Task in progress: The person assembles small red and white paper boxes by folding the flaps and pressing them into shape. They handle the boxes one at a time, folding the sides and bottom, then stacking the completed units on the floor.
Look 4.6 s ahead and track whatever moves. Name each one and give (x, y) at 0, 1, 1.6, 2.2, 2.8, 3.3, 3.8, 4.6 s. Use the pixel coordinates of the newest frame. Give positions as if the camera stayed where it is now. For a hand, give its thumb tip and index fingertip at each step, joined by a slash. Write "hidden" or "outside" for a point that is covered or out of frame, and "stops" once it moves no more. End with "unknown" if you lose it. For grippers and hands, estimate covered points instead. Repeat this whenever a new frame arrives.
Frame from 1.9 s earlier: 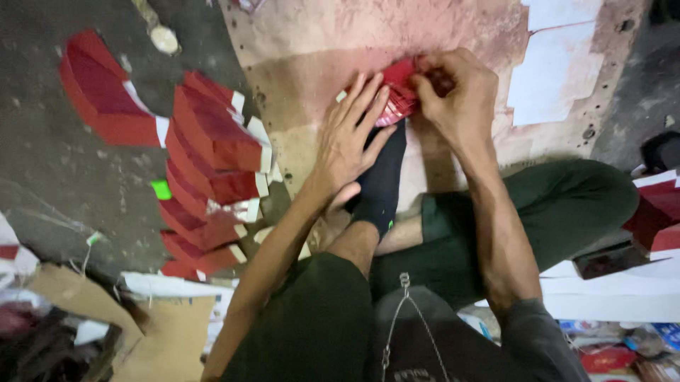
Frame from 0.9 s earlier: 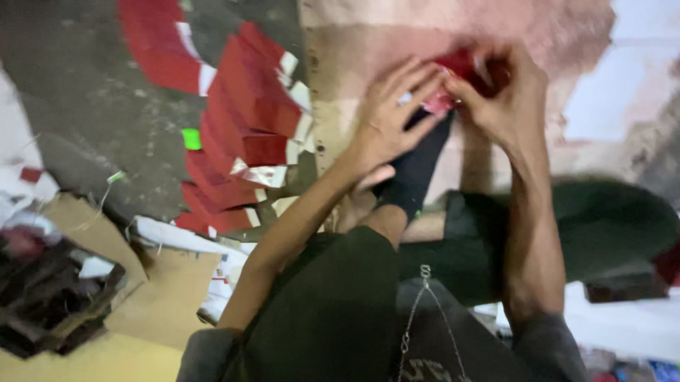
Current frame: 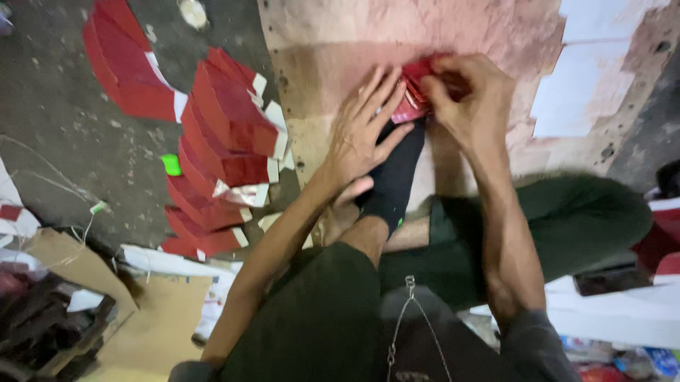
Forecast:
stack of red and white paper box blanks: (419, 87) (424, 73) (416, 87) (422, 65) (421, 66) (416, 63) (409, 71) (440, 74)
left hand: (408, 129)/(401, 83) (407, 124)/(399, 81) (406, 124)/(396, 78) (404, 119)/(396, 81) (401, 120)/(392, 81) (402, 122)/(393, 80) (400, 120)/(378, 73) (416, 98)/(407, 59)
right hand: (430, 74)/(439, 59) (420, 79)/(433, 55) (438, 61)/(442, 44) (409, 87)/(429, 46) (409, 89)/(430, 55) (427, 70)/(428, 59) (422, 72)/(428, 59) (441, 99)/(441, 72)

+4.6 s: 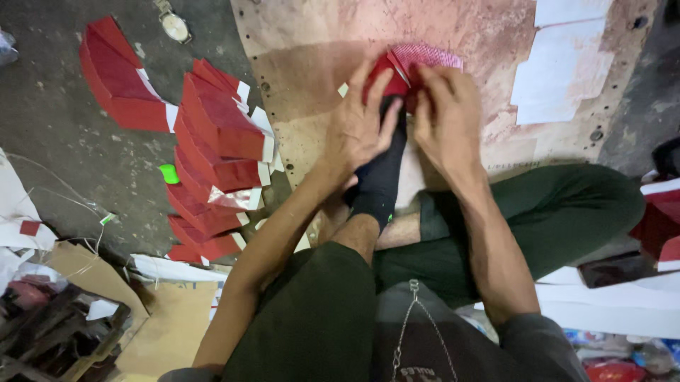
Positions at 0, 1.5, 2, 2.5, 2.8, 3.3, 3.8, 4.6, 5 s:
stack of red and white paper box blanks: (406, 70) (434, 56) (434, 56) (434, 56) (434, 56) (434, 56) (434, 56) (434, 56) hidden
stack of red and white paper box blanks: hidden hidden hidden outside (429, 22) (405, 89) (403, 104) (410, 90) (417, 84)
left hand: (396, 96)/(384, 59) outside unknown
right hand: (420, 96)/(417, 69) (510, 52)/(532, 5) outside (474, 91)/(489, 59) (459, 93)/(469, 71) (415, 109)/(427, 116) (403, 114)/(418, 115) (493, 91)/(496, 77) (444, 72)/(453, 60)

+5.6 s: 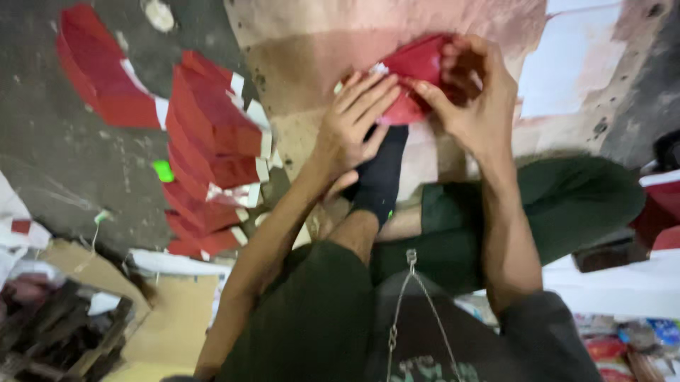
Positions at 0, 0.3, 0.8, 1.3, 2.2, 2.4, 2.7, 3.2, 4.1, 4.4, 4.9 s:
stack of red and white paper box blanks: (414, 79) (413, 98) (415, 104) (414, 98) (405, 95) (408, 89) (408, 87) (409, 91) (408, 90) (404, 81) (402, 80)
left hand: (388, 133)/(398, 100) (390, 135)/(396, 99) (397, 139)/(397, 98) (393, 138)/(394, 99) (391, 135)/(395, 97) (393, 135)/(391, 97) (389, 136)/(392, 95) (386, 135)/(388, 96) stops
right hand: (426, 97)/(457, 65) (431, 87)/(452, 70) (442, 81)/(454, 75) (439, 78)/(453, 68) (419, 91)/(446, 58) (409, 103)/(433, 73) (411, 106)/(435, 70) (410, 109)/(436, 76) (426, 82)/(435, 68) (409, 103)/(430, 75) (406, 94)/(422, 65)

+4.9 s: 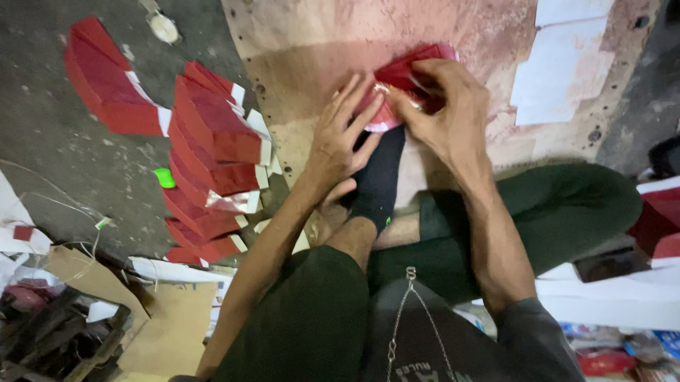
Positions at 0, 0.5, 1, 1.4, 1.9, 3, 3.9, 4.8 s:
stack of red and white paper box blanks: (397, 85) (396, 89) (393, 95) (395, 88) (391, 92) (386, 95) (385, 80) (381, 82)
left hand: (381, 135)/(382, 97) (381, 134)/(378, 97) (378, 133)/(376, 98) (379, 135)/(376, 96) (377, 133)/(371, 95) (375, 132)/(366, 90) (375, 129)/(366, 89) (373, 128)/(359, 85)
right hand: (401, 98)/(417, 70) (403, 93)/(418, 70) (409, 89)/(419, 71) (390, 105)/(410, 79) (387, 107)/(403, 75) (408, 68)/(409, 56) (382, 87)/(395, 62) (384, 79)/(387, 60)

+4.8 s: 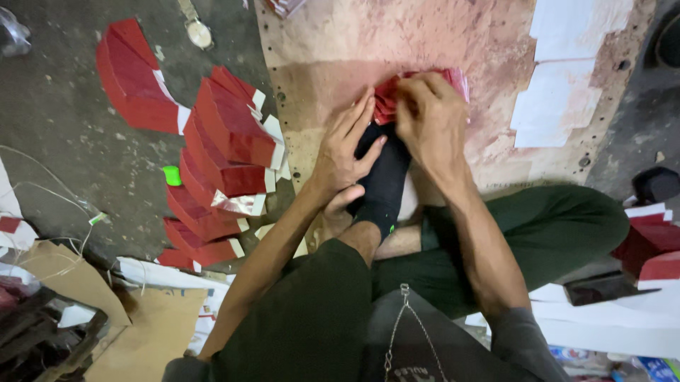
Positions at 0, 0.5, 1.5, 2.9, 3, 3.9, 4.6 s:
stack of red and white paper box blanks: (393, 95) (401, 93) (425, 99) (429, 93) (458, 80) (439, 120) (404, 91)
left hand: (381, 138)/(373, 97) (378, 137)/(369, 99) (392, 123)/(395, 86) (431, 105)/(440, 61) (435, 93)/(434, 69) (411, 134)/(427, 97) (421, 118)/(395, 50)
right hand: (397, 92)/(401, 76) (387, 95)/(393, 78) (405, 124)/(406, 98) (439, 98)/(456, 66) (455, 97)/(526, 46) (490, 129)/(557, 92) (466, 101)/(462, 39)

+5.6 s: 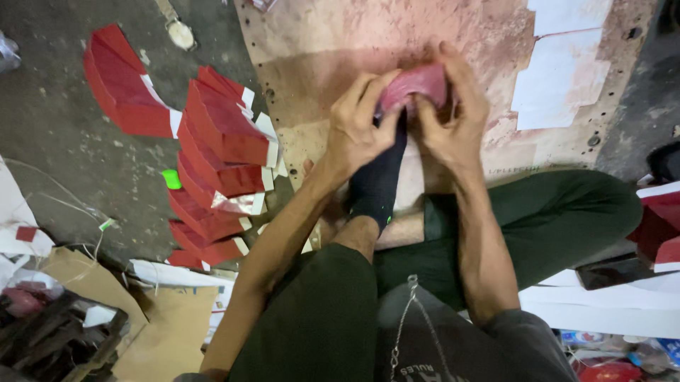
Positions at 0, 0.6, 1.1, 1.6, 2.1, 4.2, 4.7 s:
stack of red and white paper box blanks: (414, 87) (407, 75) (407, 78) (409, 36) (390, 69) hidden hidden
left hand: (402, 105)/(397, 75) (402, 78)/(390, 61) (406, 80)/(386, 65) (391, 46)/(385, 34) (387, 81)/(396, 54) unknown
right hand: (424, 100)/(439, 64) (523, 24)/(488, 34) (517, 18)/outside (347, 139)/(392, 65) (403, 70)/(420, 32) (455, 25)/outside (447, 19)/outside

